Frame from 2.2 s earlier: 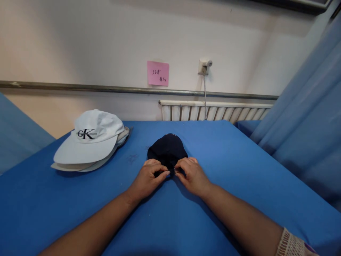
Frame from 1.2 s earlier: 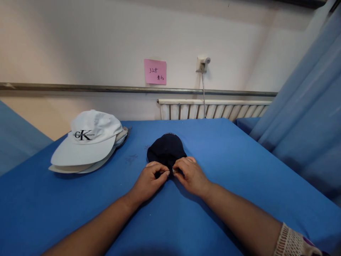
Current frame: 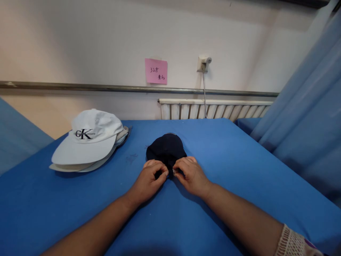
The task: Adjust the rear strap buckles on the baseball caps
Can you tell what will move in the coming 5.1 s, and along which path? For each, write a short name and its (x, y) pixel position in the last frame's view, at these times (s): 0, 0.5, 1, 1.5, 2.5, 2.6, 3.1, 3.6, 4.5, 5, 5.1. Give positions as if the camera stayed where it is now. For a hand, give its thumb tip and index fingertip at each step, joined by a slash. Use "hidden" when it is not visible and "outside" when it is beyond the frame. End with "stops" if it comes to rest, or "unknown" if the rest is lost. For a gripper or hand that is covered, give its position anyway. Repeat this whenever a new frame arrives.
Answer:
right hand: (177, 173)/(174, 172) (177, 173)/(174, 173) (175, 176)/(172, 175) (176, 174)/(173, 173) (173, 176)/(170, 175) (174, 175)/(171, 171) (190, 155)/(192, 155) (174, 171)/(174, 168) (172, 174)/(170, 174) (176, 171)/(172, 171) (175, 172)/(172, 171)

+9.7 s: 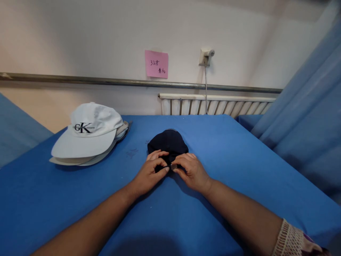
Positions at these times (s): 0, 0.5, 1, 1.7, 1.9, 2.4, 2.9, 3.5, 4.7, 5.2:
right hand: (174, 169)/(172, 167) (174, 170)/(171, 168) (175, 168)/(172, 167) (174, 169)/(172, 168) (175, 169)/(172, 167) (174, 170)/(172, 169) (174, 170)/(172, 169) (192, 150)/(189, 149) (178, 167)/(177, 168) (180, 169)/(179, 171)

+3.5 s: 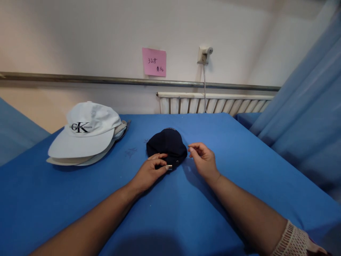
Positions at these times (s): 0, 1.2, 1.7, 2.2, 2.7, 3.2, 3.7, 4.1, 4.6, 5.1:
right hand: (191, 149)/(188, 148) (177, 166)/(175, 166) (179, 168)/(177, 169) (180, 167)/(179, 167) (181, 165)/(180, 163) (183, 158)/(184, 159) (187, 152)/(188, 156) (174, 163)/(171, 172) stops

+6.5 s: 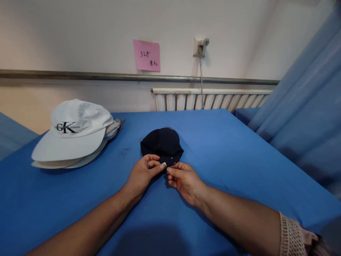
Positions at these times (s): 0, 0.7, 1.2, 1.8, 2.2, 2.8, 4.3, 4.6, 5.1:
navy baseball cap: (162, 146) (161, 146) (161, 146) (157, 143) (155, 145) (156, 150) (156, 155) stops
left hand: (167, 164)/(160, 159) (167, 165)/(161, 160) (167, 166)/(163, 160) (151, 162)/(150, 154) (154, 163)/(152, 156) (157, 165)/(157, 156) (162, 172)/(167, 165) (160, 169)/(162, 165) (163, 173)/(164, 167)
right hand: (166, 169)/(169, 168) (166, 168)/(170, 170) (166, 167)/(170, 169) (170, 166)/(173, 160) (174, 159)/(167, 152) (171, 159)/(170, 157) (168, 167)/(169, 169) (166, 167)/(169, 166) (167, 170)/(167, 168)

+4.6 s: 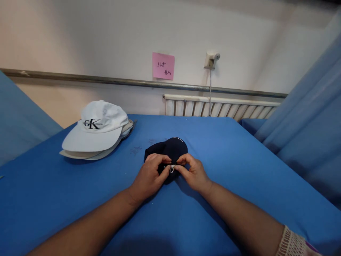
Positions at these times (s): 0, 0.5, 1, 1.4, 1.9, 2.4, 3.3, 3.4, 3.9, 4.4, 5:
left hand: (170, 166)/(171, 163) (171, 170)/(173, 165) (168, 168)/(174, 162) (169, 167)/(173, 158) (164, 169)/(170, 162) (167, 162)/(169, 166) (168, 165)/(163, 168) (168, 165)/(164, 169) (165, 170)/(167, 168) (166, 170)/(171, 169) (167, 169)/(168, 168)
right hand: (175, 166)/(177, 165) (176, 169)/(176, 167) (176, 167)/(179, 161) (180, 166)/(180, 168) (176, 171)/(173, 173) (178, 172)/(174, 173) (180, 171)/(174, 171) (180, 171)/(174, 170) (181, 169)/(176, 167) (181, 170)/(175, 169) (180, 172)/(174, 169)

